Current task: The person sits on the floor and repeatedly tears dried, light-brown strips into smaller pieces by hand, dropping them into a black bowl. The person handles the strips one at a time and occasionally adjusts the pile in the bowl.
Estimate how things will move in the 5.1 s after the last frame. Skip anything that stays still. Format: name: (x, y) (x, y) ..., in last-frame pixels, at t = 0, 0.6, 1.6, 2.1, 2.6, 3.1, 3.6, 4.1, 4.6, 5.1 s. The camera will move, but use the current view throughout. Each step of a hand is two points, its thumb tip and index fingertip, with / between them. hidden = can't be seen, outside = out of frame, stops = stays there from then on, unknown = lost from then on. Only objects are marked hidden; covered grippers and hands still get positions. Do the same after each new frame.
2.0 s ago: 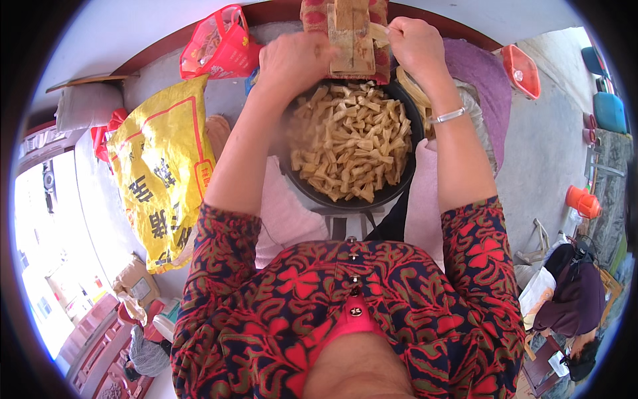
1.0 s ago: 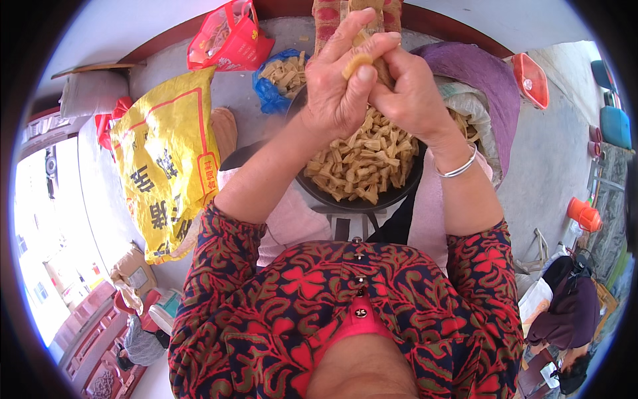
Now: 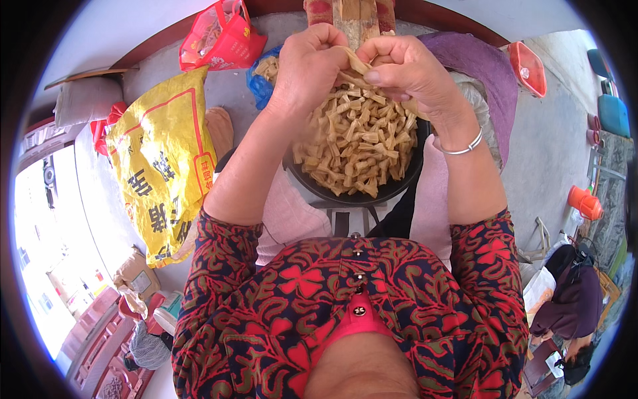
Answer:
long light-brown tofu skin strip: (356, 64) (363, 50) (369, 59) (371, 82) (370, 22) (365, 19) (324, 56) (373, 32) (353, 56) (365, 51)
left hand: (338, 51)/(342, 55) (361, 67)/(349, 69) (333, 54)/(317, 84) (368, 97)/(351, 89) (352, 29)/(342, 24) (367, 53)/(347, 52) (233, 1)/(261, 16) (361, 45)/(373, 26) (342, 57)/(353, 54) (350, 49)/(343, 44)
right hand: (366, 76)/(359, 70) (378, 58)/(364, 53) (403, 55)/(413, 72) (377, 76)/(396, 86) (391, 21)/(397, 30) (370, 16)/(370, 32) (341, 65)/(338, 83) (358, 51)/(362, 56) (364, 66)/(367, 71) (390, 53)/(371, 45)

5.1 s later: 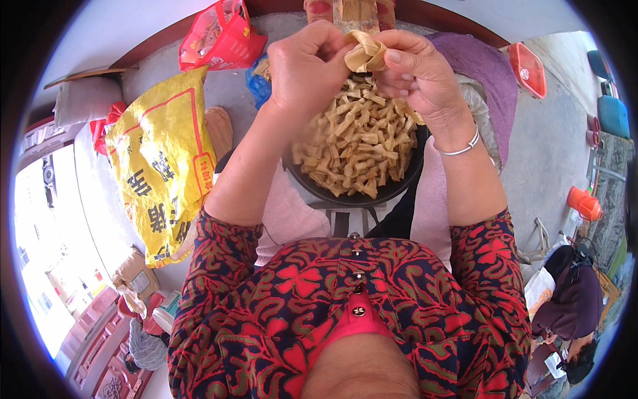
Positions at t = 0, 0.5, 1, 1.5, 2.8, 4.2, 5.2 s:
long light-brown tofu skin strip: (365, 53) (364, 46) (372, 74) (358, 18) (374, 29) (355, 44) (365, 72)
left hand: (349, 50)/(343, 45) (306, 33)/(292, 72) (358, 90)/(357, 76) (347, 24)/(335, 16) (356, 45)/(380, 32) (360, 58)/(346, 74) (357, 82)/(353, 75)
right hand: (390, 55)/(371, 47) (418, 50)/(408, 51) (386, 68)/(386, 70) (375, 20)/(387, 25) (360, 47)/(354, 46) (370, 51)/(359, 56) (371, 68)/(384, 75)

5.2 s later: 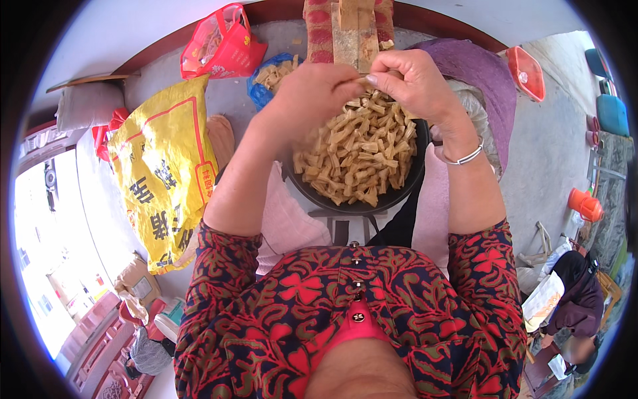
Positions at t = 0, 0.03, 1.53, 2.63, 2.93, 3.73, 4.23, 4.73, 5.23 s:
long light-brown tofu skin strip: (365, 81) (364, 82) (323, 48) (409, 35) (408, 35) (379, 79) (366, 75) (364, 71) (382, 64)
left hand: (357, 90)/(353, 83) (358, 90)/(353, 83) (297, 22)/(321, 39) (400, 56)/(411, 51) (386, 62)/(386, 58) (345, 62)/(357, 58) (343, 67)/(348, 66) (346, 66)/(354, 56) (367, 57)/(371, 58)
right hand: (371, 77)/(383, 84) (372, 77)/(384, 84) (338, 60)/(332, 73) (405, 44)/(392, 37) (399, 44)/(384, 45) (380, 55)/(376, 70) (371, 78)/(370, 69) (369, 69)/(363, 67) (395, 54)/(374, 49)

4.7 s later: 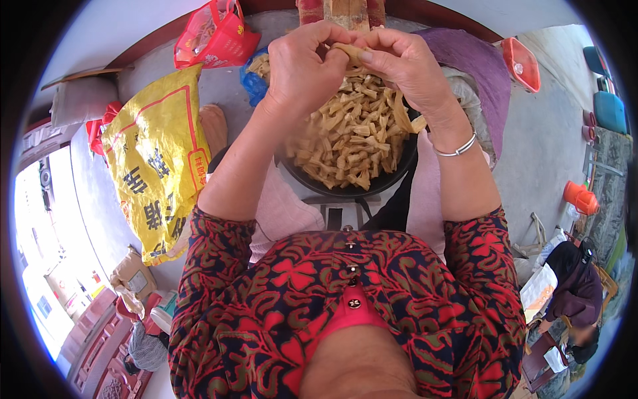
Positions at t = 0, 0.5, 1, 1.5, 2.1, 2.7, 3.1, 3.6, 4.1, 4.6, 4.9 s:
long light-brown tofu skin strip: (352, 54) (369, 46) (367, 42) (380, 52) (356, 47) (347, 72) (357, 73) (351, 7) (334, 31) (308, 35) (365, 103)
left hand: (335, 49)/(342, 40) (355, 40)/(359, 41) (366, 45)/(347, 47) (351, 45)/(352, 61) (323, 35)/(307, 58) (347, 73)/(345, 52) (342, 76)/(333, 69) (336, 13)/(327, 6) (355, 38)/(349, 45) outside (341, 23)/(361, 6)
right hand: (357, 50)/(351, 50) (382, 35)/(361, 31) (376, 28)/(360, 30) (401, 22)/(371, 29) (383, 46)/(378, 56) (362, 73)/(368, 71) (373, 63)/(382, 63) (368, 4)/(373, 6) (352, 20)/(345, 38) (366, 46)/(340, 47) (345, 35)/(343, 26)

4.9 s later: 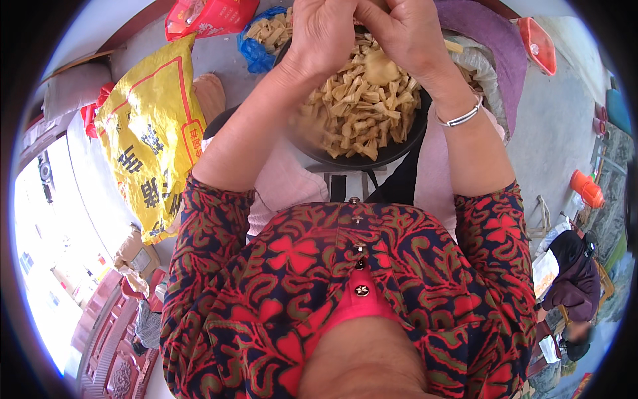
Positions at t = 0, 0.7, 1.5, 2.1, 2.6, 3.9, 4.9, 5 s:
long light-brown tofu skin strip: (379, 66) (385, 65) (376, 9) outside (371, 33) outside outside outside
left hand: outside outside (361, 19)/(357, 15) outside/(307, 27) (368, 40)/(370, 16) outside outside outside
right hand: outside outside/(380, 8) (391, 4)/(387, 0) (416, 13)/(411, 17) (374, 32)/(382, 34) outside (354, 3)/outside (344, 10)/outside

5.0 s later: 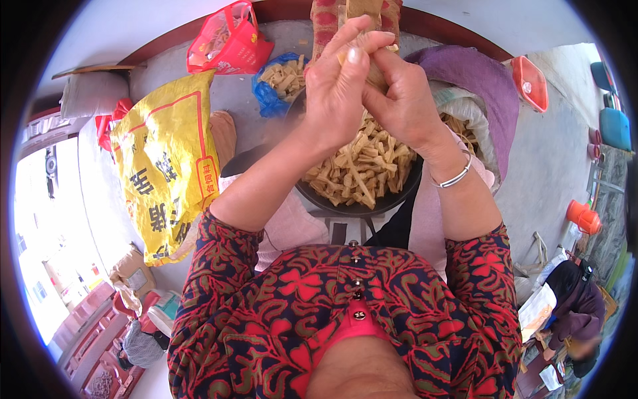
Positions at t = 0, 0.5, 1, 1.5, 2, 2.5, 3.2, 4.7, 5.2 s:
long light-brown tofu skin strip: (371, 66) (373, 54) (363, 84) (373, 76) (385, 72) (375, 75) (378, 97) (319, 60) (382, 49)
left hand: (361, 46)/(383, 37) (363, 70)/(372, 57) (348, 70)/(358, 65) (355, 65)/(353, 62) (368, 70)/(354, 88) (340, 63)/(328, 93) (359, 103)/(348, 97) (228, 5)/(273, 7) (359, 61)/(376, 36)
right hand: (350, 77)/(356, 58) (364, 63)/(375, 85) (371, 86)/(381, 98) (385, 84)/(375, 80) (390, 67)/(387, 77) (409, 77)/(406, 82) (397, 92)/(402, 97) (352, 63)/(338, 82) (360, 62)/(361, 63)

